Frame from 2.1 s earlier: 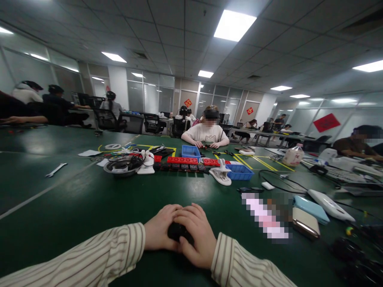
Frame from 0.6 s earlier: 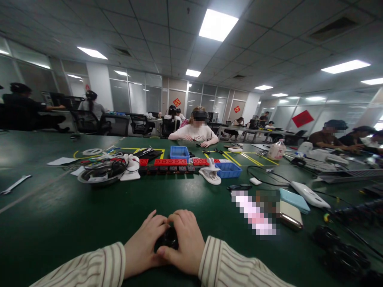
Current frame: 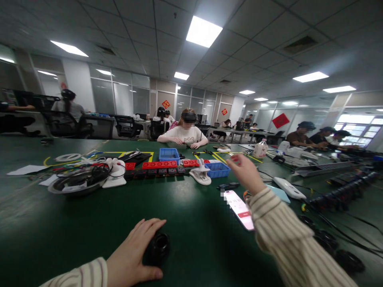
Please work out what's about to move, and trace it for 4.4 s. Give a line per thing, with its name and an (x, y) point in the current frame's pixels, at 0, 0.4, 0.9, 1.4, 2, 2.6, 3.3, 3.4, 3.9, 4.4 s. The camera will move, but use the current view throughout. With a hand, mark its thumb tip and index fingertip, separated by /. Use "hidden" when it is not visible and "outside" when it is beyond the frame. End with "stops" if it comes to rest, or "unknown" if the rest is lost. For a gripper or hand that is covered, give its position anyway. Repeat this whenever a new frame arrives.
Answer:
white earbud charging case: (242, 179) (242, 179) (238, 216) outside outside outside outside outside outside outside
left hand: (159, 271)/(165, 224) (157, 273)/(162, 224) (164, 272)/(167, 218) outside outside outside outside outside outside outside

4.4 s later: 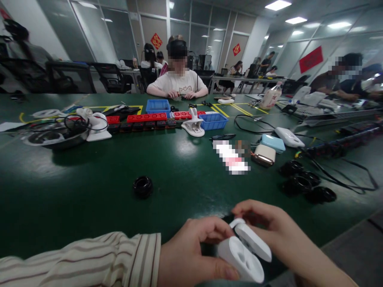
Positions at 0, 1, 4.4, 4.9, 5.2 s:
white earbud charging case: (244, 254) (235, 221) (239, 223) (233, 229) (233, 226)
white earbud: (236, 222) (211, 195) hidden hidden hidden
left hand: (241, 284)/(235, 247) (229, 240)/(225, 202) (252, 241)/(240, 227) (233, 251)/(232, 236) (234, 246)/(232, 232)
right hand: (239, 223)/(236, 219) (236, 235)/(230, 227) (262, 261)/(242, 229) unknown

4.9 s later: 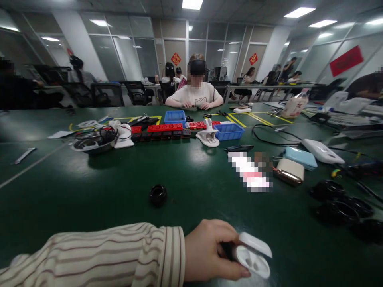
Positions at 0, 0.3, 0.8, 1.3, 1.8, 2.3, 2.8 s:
white earbud charging case: (253, 257) (253, 252) (250, 245) (250, 246) (249, 248) (245, 247) (244, 243)
white earbud: hidden hidden (294, 238) (281, 257) (255, 247) hidden hidden
left hand: (254, 285)/(251, 266) (254, 279)/(252, 261) (251, 266)/(249, 252) (251, 266)/(249, 253) (250, 266)/(250, 252) (244, 260)/(247, 248) (244, 258)/(243, 246)

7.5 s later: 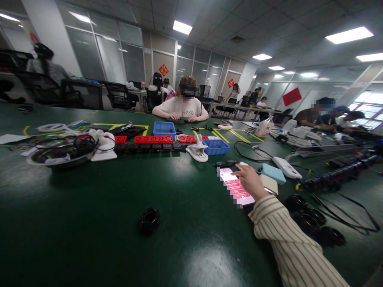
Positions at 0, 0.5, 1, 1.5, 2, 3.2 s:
black round plastic part: (150, 220) (150, 220) (150, 220) (143, 225) (135, 230) (141, 227)
right hand: (232, 172)/(232, 168) (257, 199)/(249, 193) (237, 205)/(231, 202) (125, 220)/(145, 206) (139, 233)/(129, 224) (133, 241)/(138, 223)

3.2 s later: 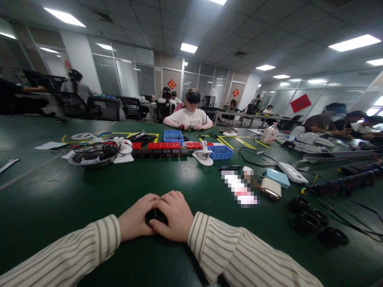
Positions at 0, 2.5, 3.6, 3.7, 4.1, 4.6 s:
black round plastic part: (156, 217) (160, 216) (162, 222) (156, 220) (150, 228) (157, 224)
left hand: (156, 226)/(164, 212) (161, 239)/(166, 209) (161, 241)/(168, 213) (161, 239)/(167, 211) (156, 234)/(165, 217) (160, 239)/(167, 215)

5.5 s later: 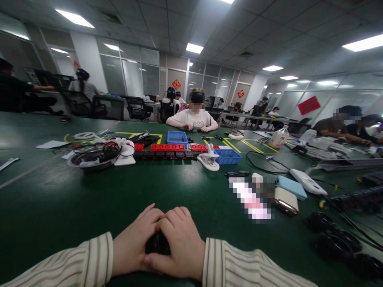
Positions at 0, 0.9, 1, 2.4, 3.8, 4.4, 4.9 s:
black round plastic part: (158, 243) (158, 245) (155, 249) (158, 251) (147, 253) (160, 250) (147, 252)
left hand: (161, 265)/(170, 234) (165, 269)/(170, 236) (160, 265)/(169, 237) (162, 265)/(174, 226) (153, 273)/(170, 245) outside/(171, 234) (159, 275)/(176, 238)
right hand: (140, 262)/(157, 234) (140, 261)/(156, 235) (149, 263)/(153, 244) (141, 276)/(150, 236) (150, 279)/(148, 270) (137, 269)/(158, 236) outside/(147, 285)

